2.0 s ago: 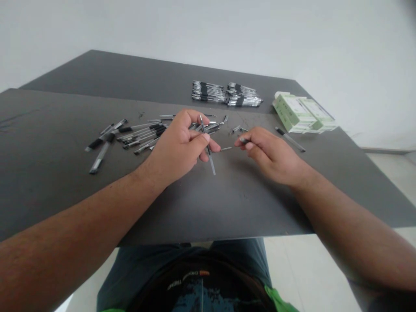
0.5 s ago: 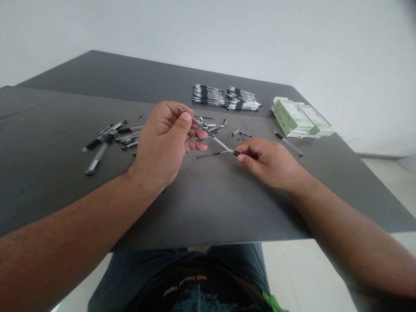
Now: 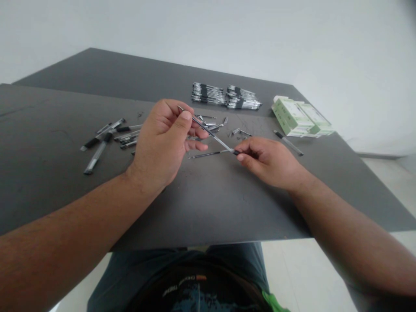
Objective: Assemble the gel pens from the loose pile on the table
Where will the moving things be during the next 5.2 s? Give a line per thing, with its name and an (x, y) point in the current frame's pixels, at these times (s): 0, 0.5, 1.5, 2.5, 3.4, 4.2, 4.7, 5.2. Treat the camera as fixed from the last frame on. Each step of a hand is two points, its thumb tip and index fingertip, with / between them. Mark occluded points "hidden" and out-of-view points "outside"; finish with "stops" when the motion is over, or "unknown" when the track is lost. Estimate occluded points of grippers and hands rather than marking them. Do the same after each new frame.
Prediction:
clear pen barrel with black grip: (239, 153) (239, 153) (236, 153) (235, 155) (237, 159) stops
gel ink refill: (205, 129) (214, 136) (222, 151) (222, 152) hidden hidden hidden hidden
left hand: (196, 111)/(191, 115) (207, 125)/(202, 126) unknown

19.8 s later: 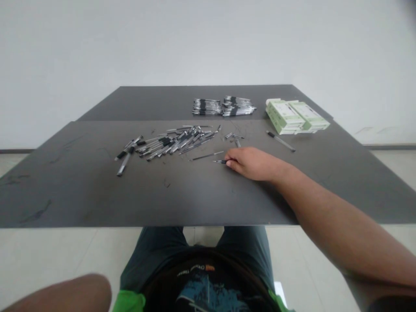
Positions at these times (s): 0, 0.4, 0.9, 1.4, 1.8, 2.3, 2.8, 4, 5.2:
small silver pen tip cone: hidden hidden hidden (224, 140) (219, 137) (206, 147) (212, 153) (219, 160) (219, 161)

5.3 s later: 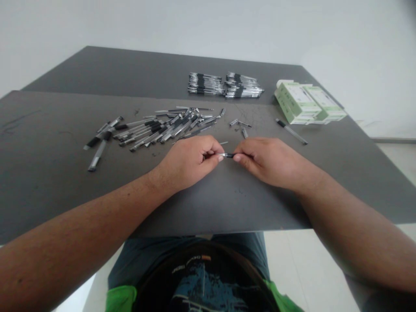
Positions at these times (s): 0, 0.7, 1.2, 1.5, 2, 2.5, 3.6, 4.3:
small silver pen tip cone: (224, 155) (225, 155) (225, 156) (225, 156) (226, 157) (222, 151) stops
right hand: (235, 158)/(235, 160) (234, 161)/(234, 160) (236, 161)/(235, 160) (235, 161)/(234, 160) (235, 161)/(235, 162) (237, 157)/(234, 156) (241, 151)/(238, 151) (240, 152)/(237, 152)

